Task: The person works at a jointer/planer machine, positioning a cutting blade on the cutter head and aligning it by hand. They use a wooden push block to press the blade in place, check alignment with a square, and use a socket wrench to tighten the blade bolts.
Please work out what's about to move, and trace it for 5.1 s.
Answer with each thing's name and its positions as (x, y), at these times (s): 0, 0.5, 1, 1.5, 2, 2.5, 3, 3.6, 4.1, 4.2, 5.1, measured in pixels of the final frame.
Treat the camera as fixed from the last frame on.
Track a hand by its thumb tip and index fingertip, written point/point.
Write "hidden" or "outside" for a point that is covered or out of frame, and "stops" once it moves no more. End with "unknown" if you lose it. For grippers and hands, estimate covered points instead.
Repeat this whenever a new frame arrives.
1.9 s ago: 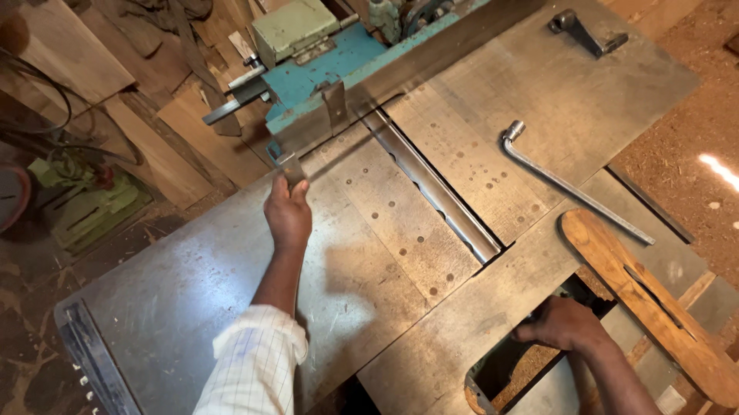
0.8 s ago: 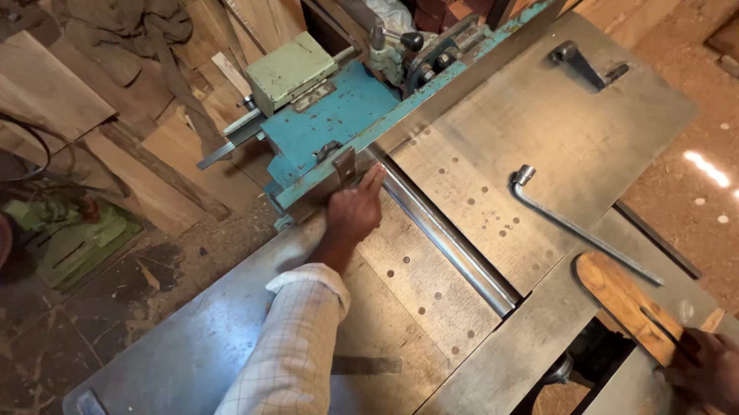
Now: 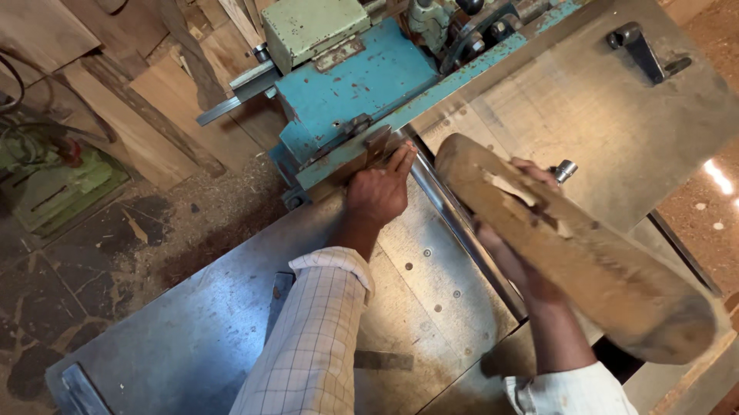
metal try square: (369, 360) (369, 360) (369, 360) (369, 360) (369, 360) (369, 360) (369, 360) (339, 358) (446, 386) (456, 381) (451, 365)
slotted wooden push block: (568, 248) (621, 285) outside outside (714, 394) (670, 345) (660, 344) stops
left hand: (404, 174)/(413, 145) (400, 176)/(409, 144) (396, 179)/(407, 148) (397, 177)/(406, 146) (397, 178)/(406, 145) (395, 174)/(403, 145) (393, 176)/(400, 142) (284, 293)/(259, 288) (393, 354)/(380, 342) (404, 356)/(390, 341) (406, 353)/(394, 335)
right hand: (476, 224)/(525, 171) (525, 259)/(581, 209) (567, 394)/(622, 344) (560, 370)/(621, 325) (630, 367)/(705, 344) (621, 364)/(678, 362) (535, 384)/(571, 350) (530, 377)/(549, 357) (527, 377)/(527, 350) (528, 375)/(527, 348) (531, 375)/(537, 350)

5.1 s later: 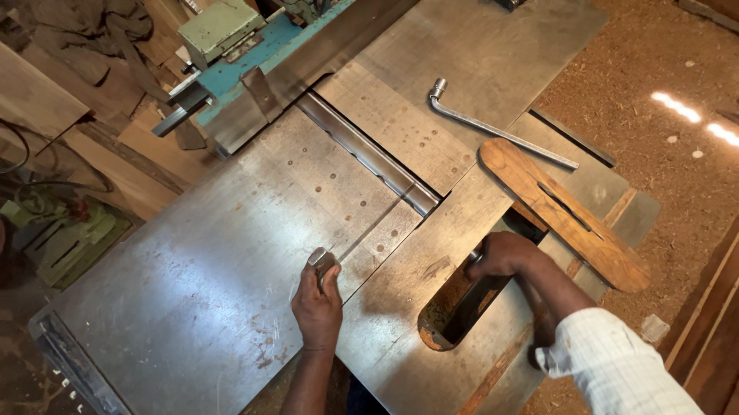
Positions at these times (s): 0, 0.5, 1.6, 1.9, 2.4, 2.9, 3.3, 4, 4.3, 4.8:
metal try square: (351, 247) (351, 246) (251, 148) (250, 147) (250, 148) (255, 259) (294, 209) stops
slotted wooden push block: (562, 212) (562, 212) (562, 212) (562, 212) (562, 212) (562, 212) (564, 211) (464, 119) (411, 108) (439, 115)
cylindrical steel cutter head with blade: (368, 154) (369, 154) (366, 153) (366, 153) (366, 153) (362, 150) (355, 144) stops
left hand: (333, 266)/(319, 252) (334, 266)/(321, 251) (241, 164)/(234, 166) (243, 164)/(234, 163) (245, 164)/(235, 162) (231, 272)/(220, 295) (276, 169)/(285, 148) (311, 129)/(319, 105) stops
right hand: (470, 281)/(479, 263) (459, 276)/(496, 250) (476, 283)/(490, 267) (473, 282)/(507, 267) (477, 285)/(507, 276) (478, 284)/(494, 265) (544, 247)/(595, 221) (428, 148)/(460, 96) (358, 129)/(382, 79) (388, 131)/(414, 81)

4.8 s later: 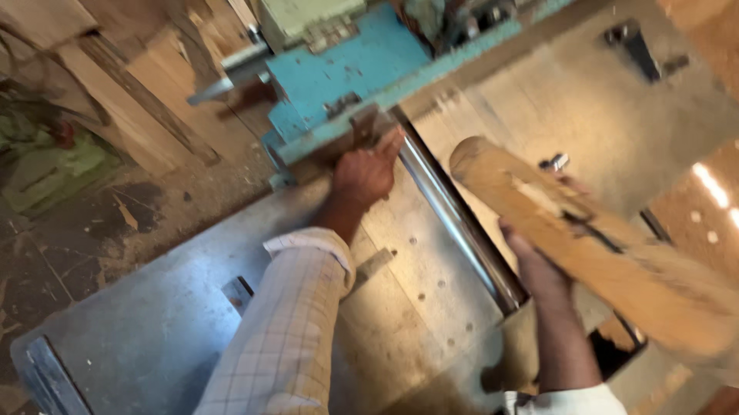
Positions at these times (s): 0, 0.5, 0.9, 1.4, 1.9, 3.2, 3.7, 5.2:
metal try square: (366, 270) (366, 270) (366, 270) (366, 270) (366, 270) (301, 299) (391, 345) (417, 332)
slotted wooden push block: (595, 249) (656, 387) (648, 382) (620, 346) (626, 346) (649, 360) stops
cylindrical steel cutter head with blade: (460, 219) (460, 219) (460, 219) (460, 219) (460, 219) (445, 203) stops
left hand: (385, 157)/(398, 130) (385, 156)/(398, 132) (387, 155)/(398, 129) (386, 157)/(398, 131) (386, 157)/(397, 132) (268, 297)/(228, 295) (359, 344)/(347, 330) (395, 352)/(383, 330)
right hand: (501, 219)/(561, 179) (561, 348)/(616, 309) (553, 339)/(611, 304) (525, 301)/(585, 266) (529, 298)/(590, 266) (517, 381)/(537, 353) (517, 376)/(537, 352) (522, 376)/(529, 341)

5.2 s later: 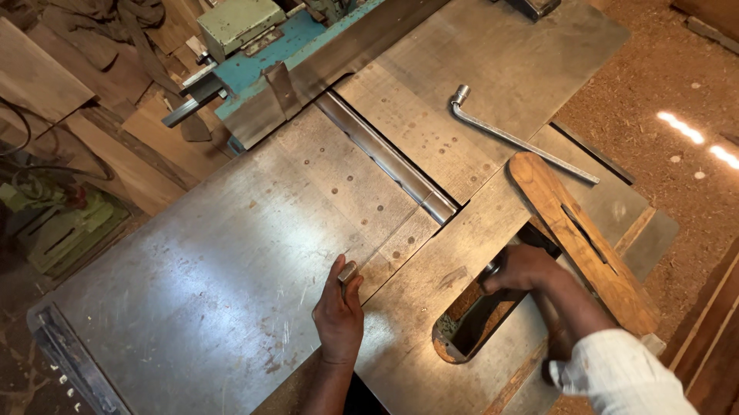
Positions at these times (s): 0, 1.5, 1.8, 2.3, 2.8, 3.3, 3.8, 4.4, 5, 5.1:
metal try square: (369, 256) (276, 151) (276, 149) (275, 150) (276, 147) (275, 148) (267, 254) (290, 241) stops
slotted wooden push block: (581, 240) (581, 240) (581, 240) (581, 240) (581, 240) (581, 240) (581, 240) (583, 239) (492, 143) (476, 138)
left hand: (354, 278)/(338, 257) (261, 163)/(246, 160) (262, 163)/(247, 160) (262, 164)/(247, 158) (263, 166)/(249, 165) (263, 166)/(247, 159) (241, 261)/(189, 232) (325, 137)/(335, 105) (328, 130)/(336, 103) (327, 136)/(334, 113)
right hand: (488, 294)/(494, 267) (489, 295)/(499, 268) (488, 294)/(517, 277) (488, 298)/(517, 293) (485, 295)/(518, 283) (487, 295)/(515, 288) (490, 297)/(503, 275) (567, 264)/(614, 251) (443, 149)/(482, 103) (414, 143)/(448, 97)

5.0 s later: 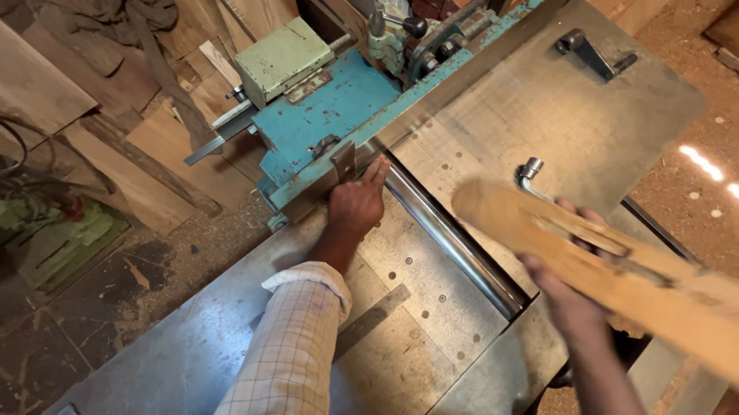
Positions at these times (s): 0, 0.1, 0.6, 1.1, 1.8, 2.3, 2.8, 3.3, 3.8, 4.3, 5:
slotted wooden push block: (605, 273) (582, 260) (534, 249) (642, 323) (652, 386) (652, 354) stops
cylindrical steel cutter head with blade: (454, 240) (454, 240) (454, 240) (454, 240) (454, 240) (443, 230) (440, 230) (439, 229) (439, 227) (441, 224) (448, 238)
left hand: (375, 187)/(385, 156) (372, 191)/(380, 164) (373, 187)/(384, 160) (375, 191)/(384, 162) (361, 195)/(381, 157) (434, 383)/(440, 363) (458, 298)/(454, 285) (478, 298)/(485, 289) (488, 281)/(499, 265) (470, 241)/(470, 228) (390, 166)/(389, 161)
right hand: (532, 256)/(583, 211) (492, 236)/(540, 195) (448, 229)/(487, 187) (555, 284)/(613, 258) (603, 383)/(675, 386) (529, 380)/(571, 342) (536, 373)/(546, 356) (531, 369)/(529, 360) (534, 368)/(535, 357) (537, 365)/(545, 355) (545, 385)/(540, 358)

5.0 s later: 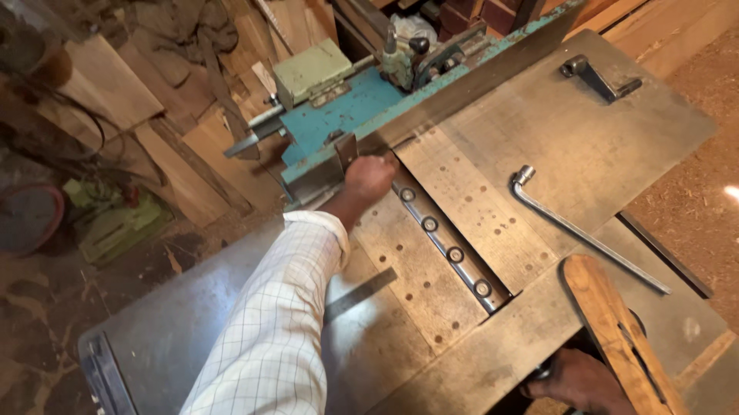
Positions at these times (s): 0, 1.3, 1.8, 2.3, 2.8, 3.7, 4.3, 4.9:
metal try square: (344, 302) (344, 302) (344, 302) (344, 302) (344, 302) (344, 302) (344, 302) (329, 314)
left hand: (393, 166)/(393, 163) (428, 224)/(432, 224) (433, 227)/(430, 224) (454, 247)/(446, 248) (446, 254)/(463, 262) (458, 261)/(457, 258) (361, 298)/(345, 273) (305, 285)/(279, 280)
right hand: (529, 394)/(530, 371) (524, 399)/(543, 396) (526, 399)/(533, 375) (525, 398)/(535, 364) (526, 398)/(529, 372) (527, 401)/(535, 374) (531, 393)/(543, 363) (521, 385)/(550, 353)

